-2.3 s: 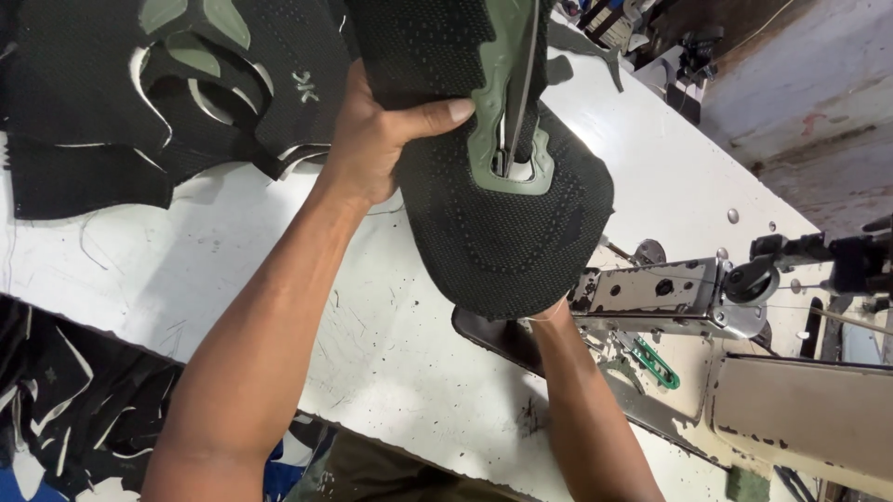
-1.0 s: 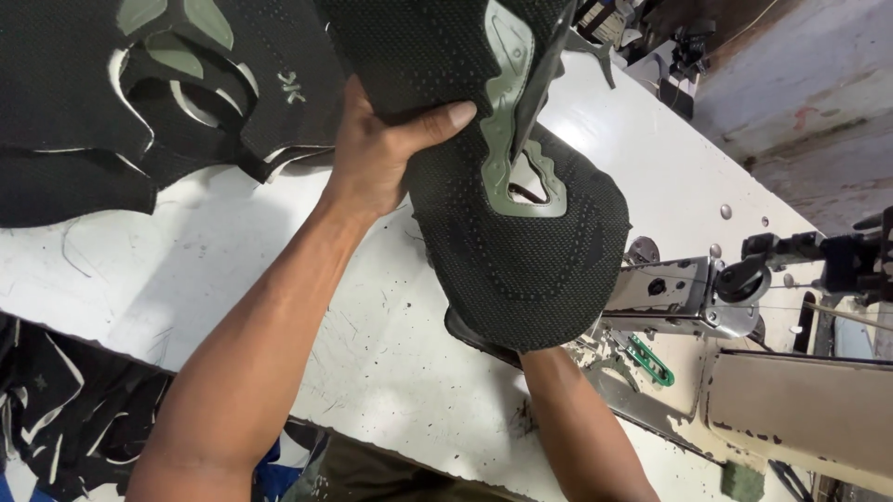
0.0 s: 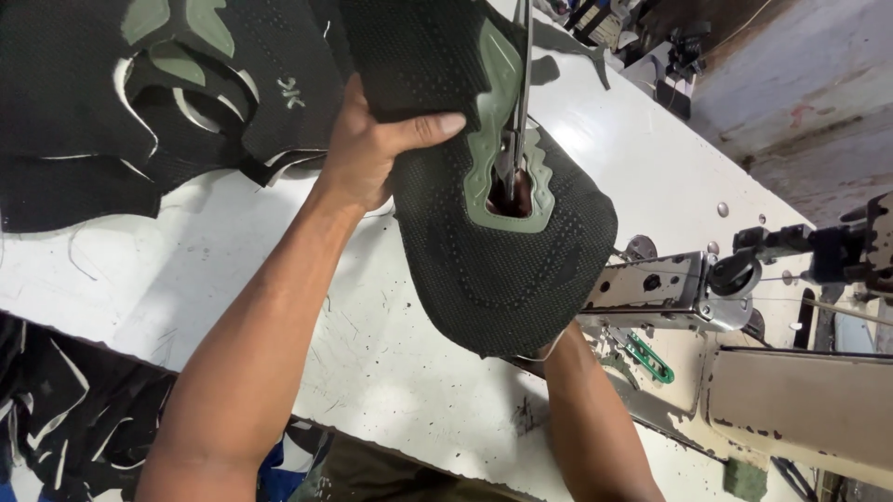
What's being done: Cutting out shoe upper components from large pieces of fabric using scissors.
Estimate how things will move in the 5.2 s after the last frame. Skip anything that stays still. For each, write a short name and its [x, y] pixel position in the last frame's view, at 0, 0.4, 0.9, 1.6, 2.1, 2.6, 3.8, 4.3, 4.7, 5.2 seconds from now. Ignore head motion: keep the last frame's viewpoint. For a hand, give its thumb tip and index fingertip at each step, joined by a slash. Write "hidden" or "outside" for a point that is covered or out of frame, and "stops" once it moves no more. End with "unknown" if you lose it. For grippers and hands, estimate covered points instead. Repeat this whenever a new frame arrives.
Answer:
large black-handled scissors: [512, 160] [498, 310] [599, 354] [560, 257] [559, 255] [554, 254] [539, 295] [548, 297] [554, 289] [536, 285]
black shoe upper with green trim: [488, 153] [460, 116] [472, 139] [485, 180] [484, 187] [481, 185] [507, 87] hidden hidden hidden
black shoe upper with green trim: [160, 35] [160, 35] [160, 35] [160, 35] [160, 35] [160, 35] [160, 35] [160, 35] [314, 71] [505, 97]
left hand: [454, 129]/[452, 101] [416, 80]/[415, 49] [448, 107]/[469, 55] [478, 157]/[497, 103] [480, 163]/[498, 106] [477, 160]/[495, 102] [472, 69]/[437, 62] [222, 2]/outside [291, 2]/outside [453, 99]/[439, 50]
right hand: [512, 246]/[492, 248] [496, 301]/[477, 304] [585, 414]/[561, 378] [546, 313]/[537, 301] [543, 307]/[535, 293] [524, 295]/[527, 300] [508, 335]/[495, 321] [526, 334]/[506, 327] [528, 326]/[510, 318] [518, 345]/[493, 319]

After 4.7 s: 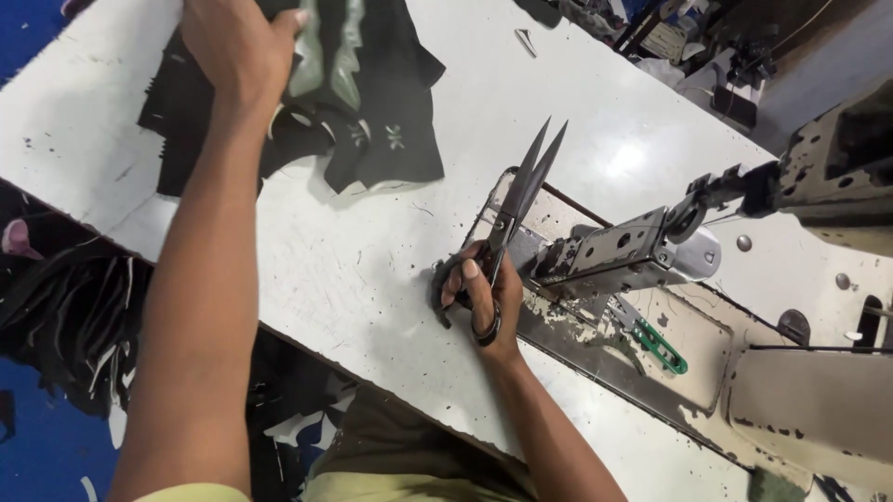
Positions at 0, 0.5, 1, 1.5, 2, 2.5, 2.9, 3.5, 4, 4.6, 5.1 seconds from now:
large black-handled scissors: [500, 230] [478, 222] [478, 208] [471, 211] [477, 216] [480, 233] [481, 236] [483, 158] [481, 183] [462, 190] [476, 200]
black shoe upper with green trim: [318, 59] [435, 43] [365, 19] [332, 2] [325, 6] [344, 2] outside [344, 10] [341, 13] [368, 75] [364, 79]
left hand: [299, 5]/outside [406, 63]/[404, 30] [403, 74]/[412, 35] [416, 73]/[406, 34] [422, 83]/[424, 46] [421, 90]/[426, 65] [409, 81]/[410, 59] [409, 98]/[416, 69] [407, 101]/[419, 52] [421, 119]/[435, 48] [422, 121]/[426, 43]
right hand: [471, 259]/[462, 258] [455, 270]/[446, 256] [463, 246]/[454, 242] [449, 231]/[447, 215] [449, 208]/[452, 215] [443, 193]/[444, 188] [458, 199]/[453, 210] [448, 212]/[470, 172] [452, 230]/[462, 227] [430, 247]/[451, 231] [452, 240]/[461, 245]

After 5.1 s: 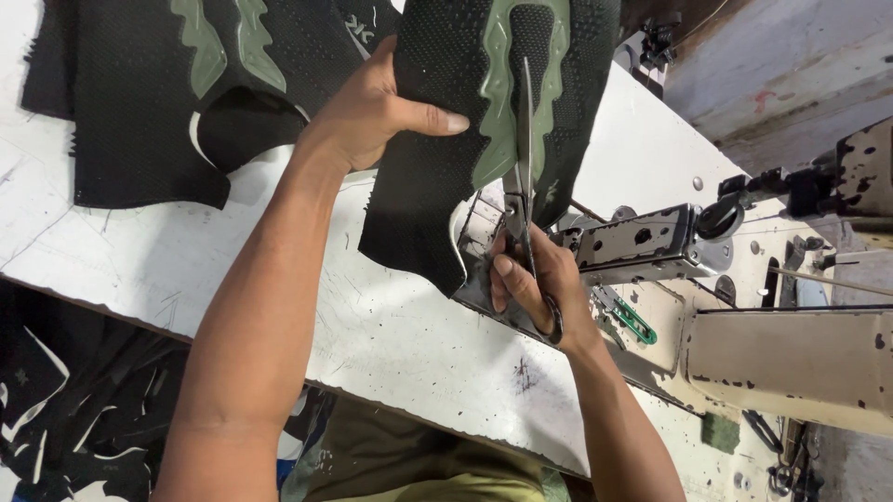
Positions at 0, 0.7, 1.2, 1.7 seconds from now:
large black-handled scissors: [516, 212] [523, 209] [519, 197] [514, 179]
black shoe upper with green trim: [502, 114] [514, 123] [516, 128] [505, 102]
left hand: [455, 126]/[451, 34] [469, 138]/[483, 85] [465, 138]/[478, 84] [461, 114]/[466, 35]
right hand: [500, 258]/[495, 257] [503, 260]/[499, 257] [500, 261]/[495, 245] [489, 221]/[485, 217]

